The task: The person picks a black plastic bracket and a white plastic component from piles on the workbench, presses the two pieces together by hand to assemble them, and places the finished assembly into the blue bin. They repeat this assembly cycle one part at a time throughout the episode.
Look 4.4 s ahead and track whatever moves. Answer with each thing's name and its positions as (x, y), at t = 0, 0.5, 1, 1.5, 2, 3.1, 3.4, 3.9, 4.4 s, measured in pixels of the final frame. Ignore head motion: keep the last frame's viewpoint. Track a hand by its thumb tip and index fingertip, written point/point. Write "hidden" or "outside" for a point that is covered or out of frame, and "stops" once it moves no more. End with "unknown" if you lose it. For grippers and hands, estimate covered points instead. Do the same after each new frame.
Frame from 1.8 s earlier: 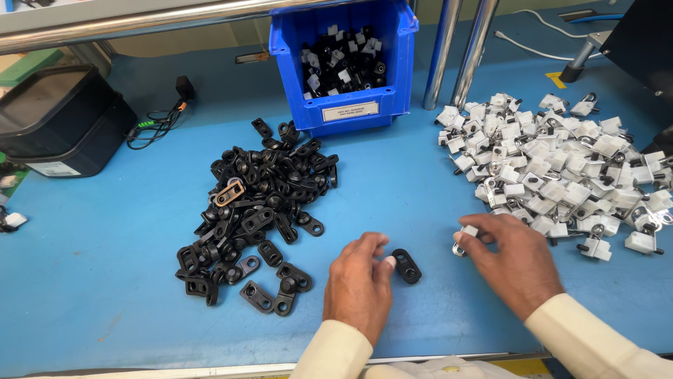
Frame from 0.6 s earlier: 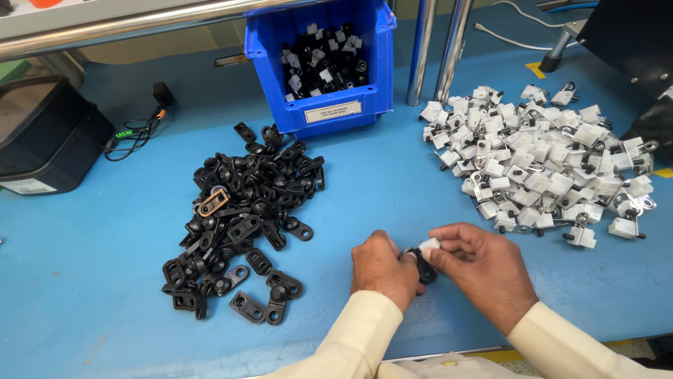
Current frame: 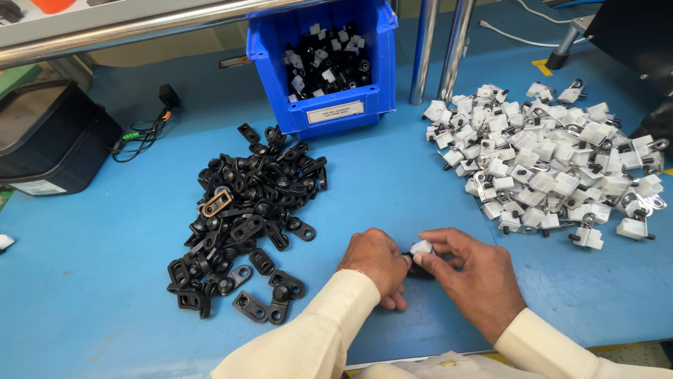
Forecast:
black plastic bracket: (416, 267) (406, 265) (403, 254) (412, 260) (409, 264) (410, 262) (415, 257) (421, 260) (444, 260)
white plastic component with metal tab: (422, 249) (413, 262) (407, 251) (409, 244) (407, 247) (413, 243) (417, 247) (414, 245) (445, 253)
left hand: (407, 257)/(402, 271) (397, 252)/(400, 273) (412, 263)/(400, 274) (416, 258)/(404, 275) (399, 257)/(402, 271) (405, 252)/(411, 265) (423, 264)/(427, 278) (425, 258)/(415, 260) (452, 264)/(443, 248)
right hand: (422, 260)/(424, 231) (419, 273)/(411, 254) (409, 258)/(406, 238) (411, 246)/(407, 238) (409, 251)/(407, 236) (410, 247)/(411, 239) (415, 246)/(422, 240) (426, 246)/(429, 258) (453, 247)/(454, 268)

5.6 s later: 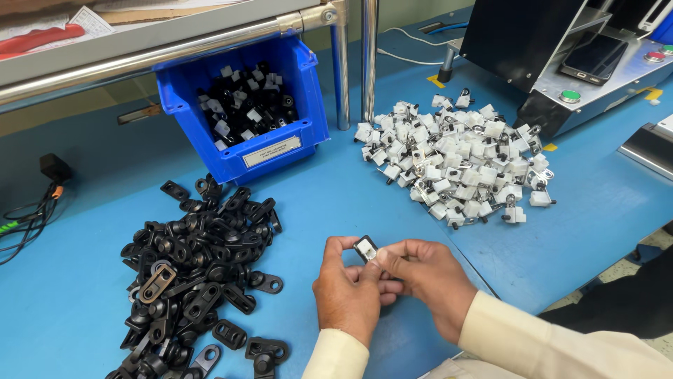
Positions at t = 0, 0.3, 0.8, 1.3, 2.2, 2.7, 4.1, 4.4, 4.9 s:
black plastic bracket: (368, 252) (369, 255) (359, 275) (360, 238) (356, 241) (358, 241) (364, 273) stops
white plastic component with metal tab: (367, 249) (369, 253) (360, 275) (364, 235) (359, 237) (359, 241) (363, 275) stops
left hand: (377, 256)/(362, 243) (373, 263)/(360, 246) (374, 268)/(358, 267) (349, 231)/(356, 237) (355, 242)/(357, 246) (354, 245)/(361, 254) (370, 270)/(364, 273) stops
right hand: (385, 252)/(380, 265) (385, 246)/(379, 261) (380, 263)/(374, 265) (395, 211)/(379, 239) (372, 231)/(368, 237) (364, 236)/(367, 251) (363, 247)/(368, 263) (373, 263)/(374, 268) (372, 237)/(372, 258)

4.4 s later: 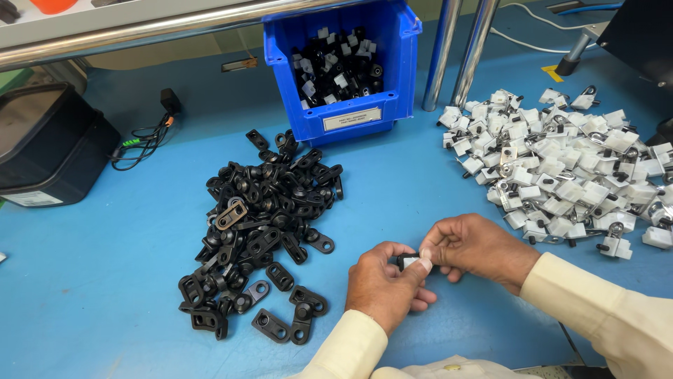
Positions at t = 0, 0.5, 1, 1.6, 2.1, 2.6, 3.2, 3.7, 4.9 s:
black plastic bracket: (411, 260) (415, 258) (416, 255) (416, 256) (418, 249) (413, 248) (420, 246) (408, 247) hidden
white plastic component with metal tab: (413, 262) (414, 260) (416, 258) (415, 257) (418, 251) (413, 246) (422, 244) (409, 244) hidden
left hand: (427, 260)/(418, 259) (422, 260)/(416, 258) (423, 258)/(415, 255) (420, 256)/(413, 259) (425, 253)/(417, 253) (411, 244)/(411, 255) (417, 259)/(410, 244) (405, 262)/(397, 238) (312, 334)/(281, 301)
right hand: (426, 255)/(427, 260) (432, 228)/(426, 249) (427, 240)/(426, 252) (441, 226)/(429, 246) (436, 227)/(428, 245) (430, 256)/(422, 233) (437, 252)/(426, 238) (426, 250)/(416, 237) (329, 310)/(303, 281)

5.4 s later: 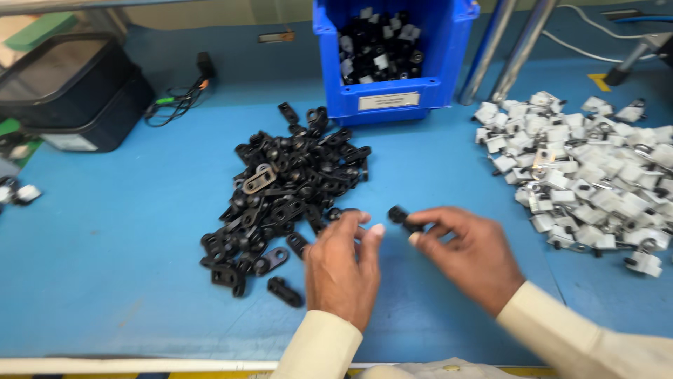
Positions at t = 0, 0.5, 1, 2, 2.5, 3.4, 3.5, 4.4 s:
black plastic bracket: (407, 220) (409, 272) (410, 277) (413, 279) (415, 278) (452, 271) (448, 267) (447, 266)
white plastic component with metal tab: hidden hidden (488, 119) (462, 224) (480, 227) (454, 252) (452, 255) (444, 253)
black plastic bracket: (347, 216) (337, 270) stops
left hand: (375, 231)/(365, 222) (406, 267)/(399, 259) (406, 272)/(400, 265) (410, 271)/(397, 269) (407, 265)/(397, 272) (438, 260)/(423, 273) (437, 263)/(425, 276) (436, 258)/(430, 268)
right hand: (415, 243)/(410, 219) (518, 130)/(519, 116) (485, 127)/(484, 109) (455, 235)/(465, 218) (474, 233)/(483, 217) (452, 259)/(459, 246) (450, 264)/(457, 245) (444, 263)/(440, 239)

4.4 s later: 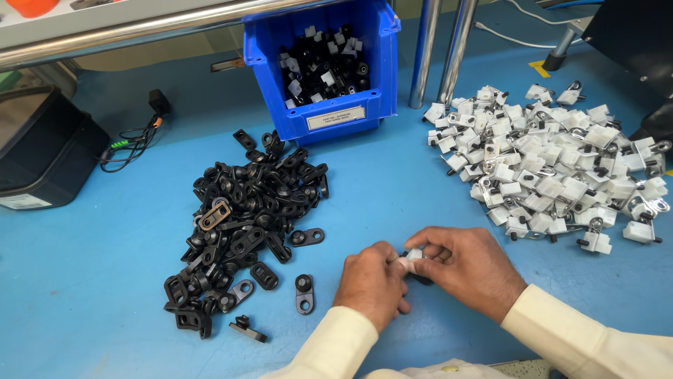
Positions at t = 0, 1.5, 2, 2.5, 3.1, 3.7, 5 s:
black plastic bracket: (416, 271) (412, 271) (411, 267) (411, 267) (398, 257) (401, 248) (410, 251)
white plastic component with metal tab: (413, 257) (413, 260) (413, 260) (406, 261) (397, 256) (402, 248) (411, 246)
left hand: (406, 263)/(402, 274) (414, 276)/(398, 253) (422, 281)/(411, 256) (410, 274)/(403, 246) (406, 269)/(394, 244) (408, 262)/(395, 239) (402, 244)/(414, 256)
right hand: (415, 267)/(410, 243) (411, 257)/(412, 254) (407, 252)/(418, 258) (411, 249)/(421, 270) (423, 271)/(408, 254) (416, 252)/(415, 263) (422, 236)/(420, 260)

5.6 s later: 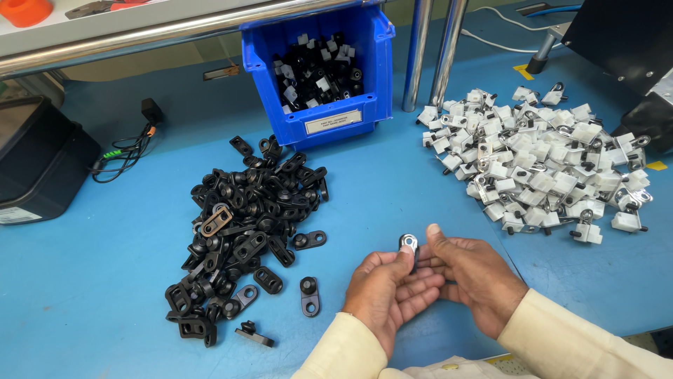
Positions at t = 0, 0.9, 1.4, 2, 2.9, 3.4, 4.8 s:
black plastic bracket: (408, 248) (411, 254) (410, 256) (409, 261) (416, 262) (414, 257) (419, 253)
white plastic component with metal tab: (408, 244) (411, 252) (410, 255) (408, 262) (415, 266) (413, 257) (418, 252)
left hand: (406, 248)/(411, 258) (412, 258)/(412, 267) (413, 260)/(410, 268) (413, 265)/(406, 269) (423, 267)/(410, 269) (413, 259)/(410, 268) (428, 267)/(408, 244)
right hand: (430, 229)/(418, 261) (418, 244)/(419, 258) (423, 237)/(422, 264) (421, 240)/(424, 256) (426, 239)/(422, 253) (432, 270)/(417, 250) (434, 256)/(423, 242)

